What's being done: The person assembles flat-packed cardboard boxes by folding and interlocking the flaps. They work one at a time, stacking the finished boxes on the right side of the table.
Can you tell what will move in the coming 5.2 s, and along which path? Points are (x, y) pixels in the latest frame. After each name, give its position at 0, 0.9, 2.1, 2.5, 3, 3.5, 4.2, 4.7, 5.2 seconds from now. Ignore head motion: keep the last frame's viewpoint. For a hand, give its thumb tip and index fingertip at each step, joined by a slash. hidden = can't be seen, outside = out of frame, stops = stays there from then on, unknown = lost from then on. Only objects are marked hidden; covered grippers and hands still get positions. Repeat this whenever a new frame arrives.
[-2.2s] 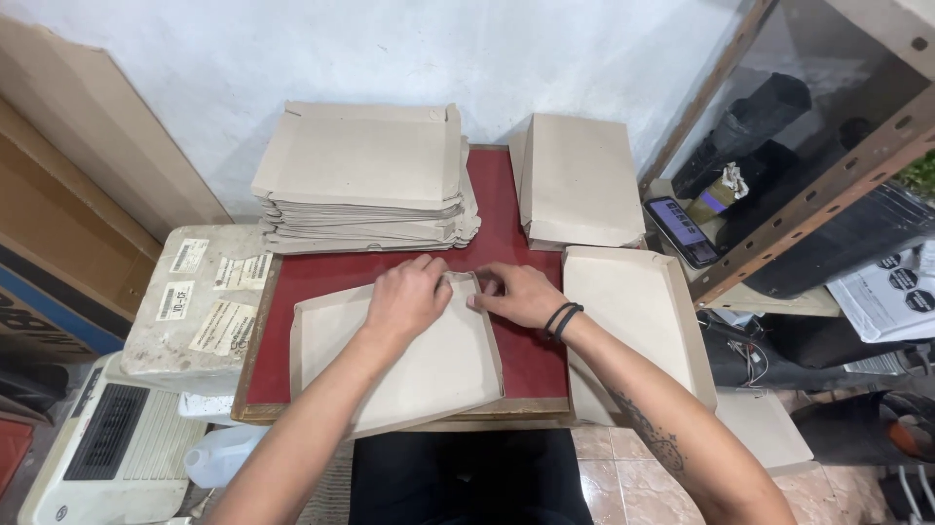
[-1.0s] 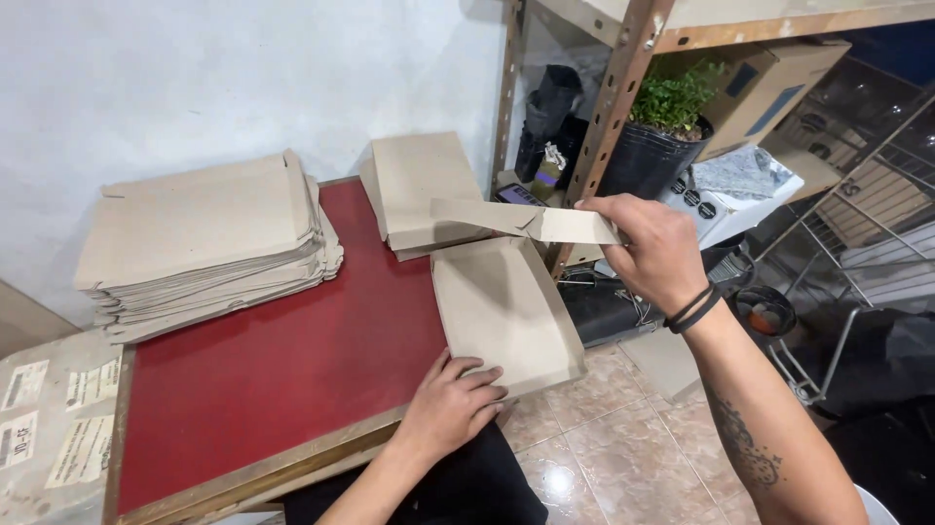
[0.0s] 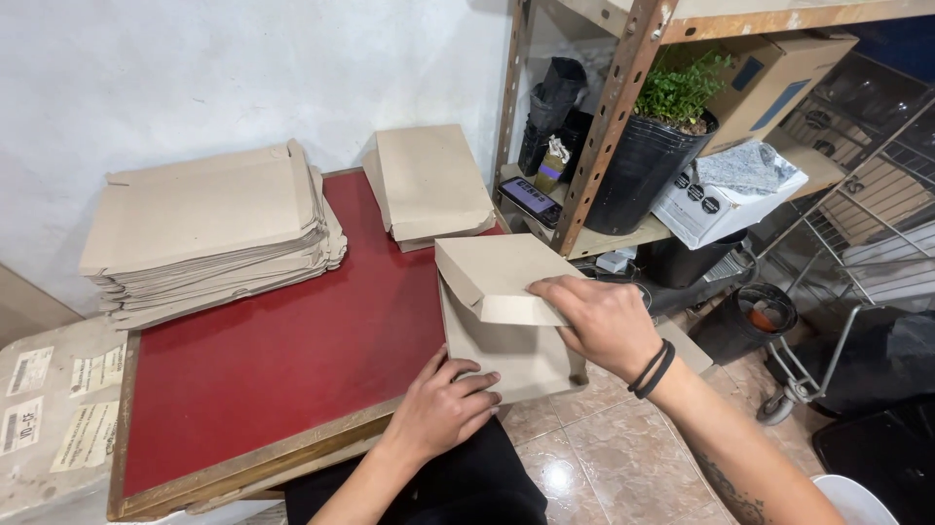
folded cardboard box lid: (511, 277) (503, 304) (503, 304) (487, 315) (476, 315) (471, 319) stops
left hand: (496, 409)/(495, 401) (472, 395)/(448, 369) (457, 392)/(451, 355) (471, 399)/(457, 353) (489, 402)/(482, 353) (490, 409)/(480, 354) (465, 350)/(465, 325) (455, 342)/(453, 319) (451, 321)/(433, 288)
right hand: (564, 316)/(536, 289) (510, 391)/(503, 348) (551, 381)/(580, 322) (529, 400)/(561, 362) (527, 404)/(548, 374) (521, 404)/(535, 398) (521, 397)/(524, 366) (516, 321)/(514, 298) (513, 306)/(514, 276)

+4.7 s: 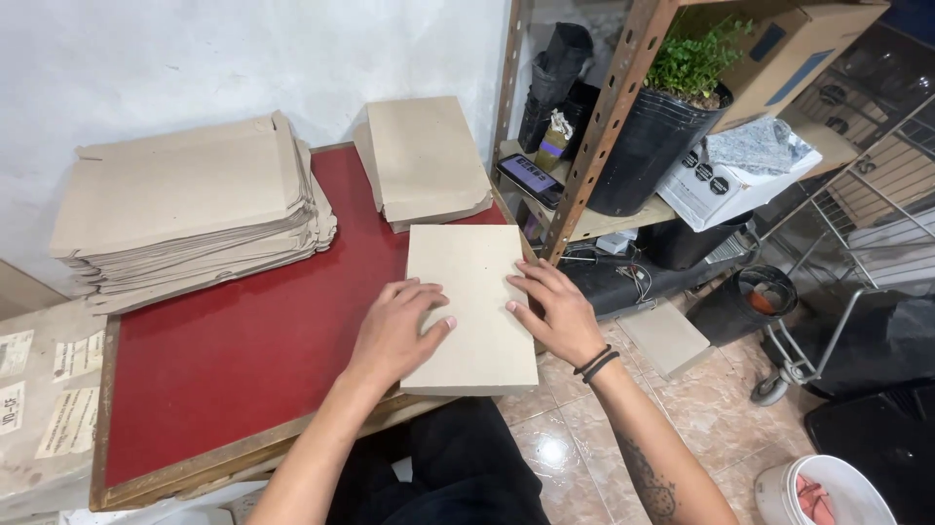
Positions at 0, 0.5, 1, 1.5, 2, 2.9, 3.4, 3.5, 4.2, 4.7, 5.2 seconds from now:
folded cardboard box lid: (467, 308) (466, 305) (454, 298) (439, 215) (422, 136) stops
left hand: (448, 326)/(446, 302) (443, 304)/(425, 270) (396, 303)/(385, 264) (358, 252)/(345, 224) (367, 322)/(363, 300) (376, 337)/(377, 321) (353, 316)/(353, 312) (344, 311)/(344, 309) (350, 307)/(349, 307) (354, 325)/(356, 325) (249, 260)/(248, 245)
right hand: (512, 304)/(510, 280) (509, 289)/(510, 257) (505, 281)/(504, 251) (506, 243)/(510, 215) (481, 137)/(477, 130) (450, 211)/(452, 209) (419, 264)/(428, 265) (417, 276)/(428, 276) (417, 287)/(428, 290) (417, 264)/(423, 268) (414, 267)/(423, 272)

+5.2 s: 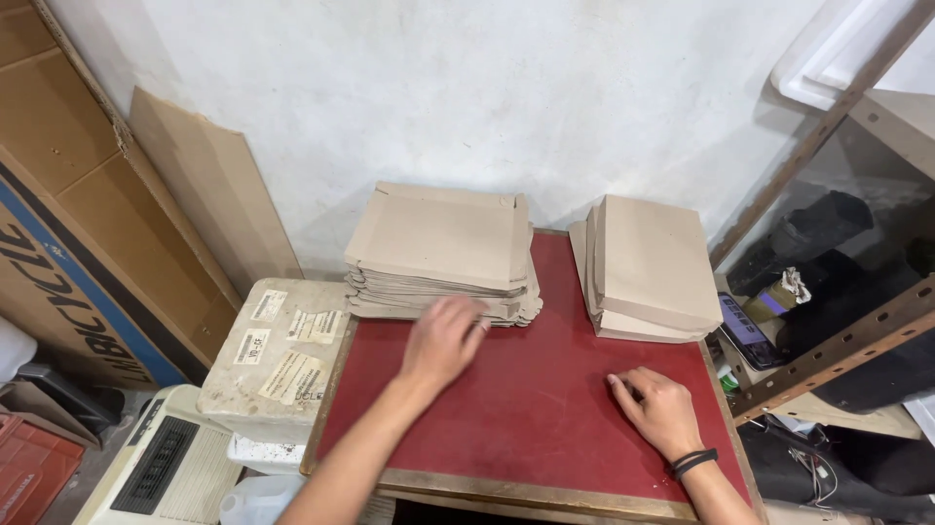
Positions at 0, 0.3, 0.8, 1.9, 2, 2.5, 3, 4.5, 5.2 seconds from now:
flat cardboard box blank: (438, 236) (438, 236) (442, 232) (449, 268) (453, 279) (530, 415) (545, 424) (520, 458) (505, 455)
left hand: (488, 325)/(489, 310) (461, 284)/(458, 267) (470, 271)/(453, 276) (465, 316)/(463, 299) (464, 320)/(466, 309) (526, 471)/(544, 469) (514, 431)/(503, 397) (547, 368)/(554, 348) (561, 390)/(547, 385)
right hand: (612, 380)/(616, 387) (612, 383)/(617, 389) (611, 385)/(615, 392) (615, 383)/(611, 385) (614, 382)/(610, 386) (652, 368)/(645, 370) (604, 452)/(601, 433) (582, 357)/(575, 346) (583, 363)/(583, 363)

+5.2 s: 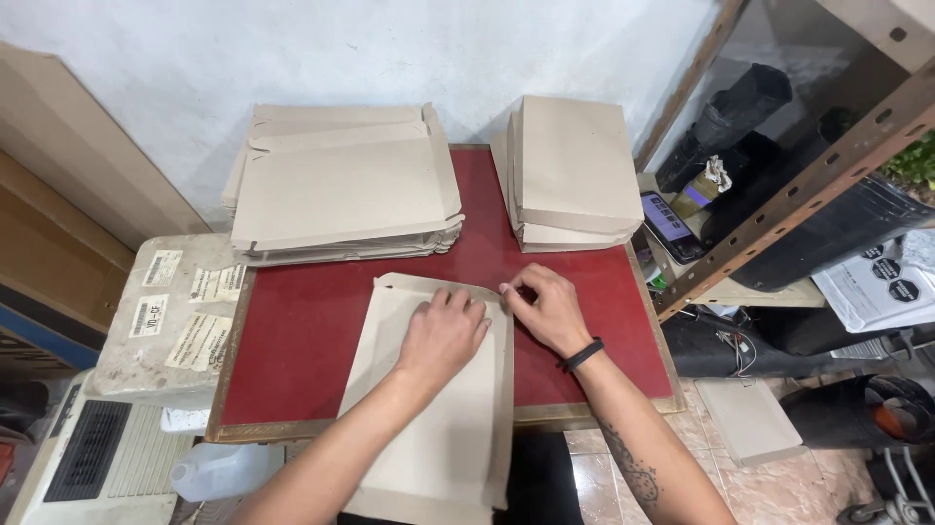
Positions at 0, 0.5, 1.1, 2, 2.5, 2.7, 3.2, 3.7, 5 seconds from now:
flat cardboard box blank: (432, 394) (420, 371) (422, 374) (421, 371) (439, 380) (453, 374) (426, 351) (478, 372) (534, 377)
left hand: (486, 320)/(472, 316) (500, 375)/(505, 379) (473, 303)/(476, 287) (467, 326)/(451, 321) (501, 385)/(494, 375) (507, 406)/(512, 402) (472, 359)/(472, 341) (482, 358)/(487, 336) (530, 361)/(535, 340)
right hand: (505, 289)/(506, 289) (503, 286)/(499, 274) (513, 291)/(512, 280) (512, 301)/(511, 295) (509, 294)/(507, 290) (494, 296)/(494, 284) (506, 335)/(502, 326) (550, 286)/(534, 274) (594, 343)/(593, 326)

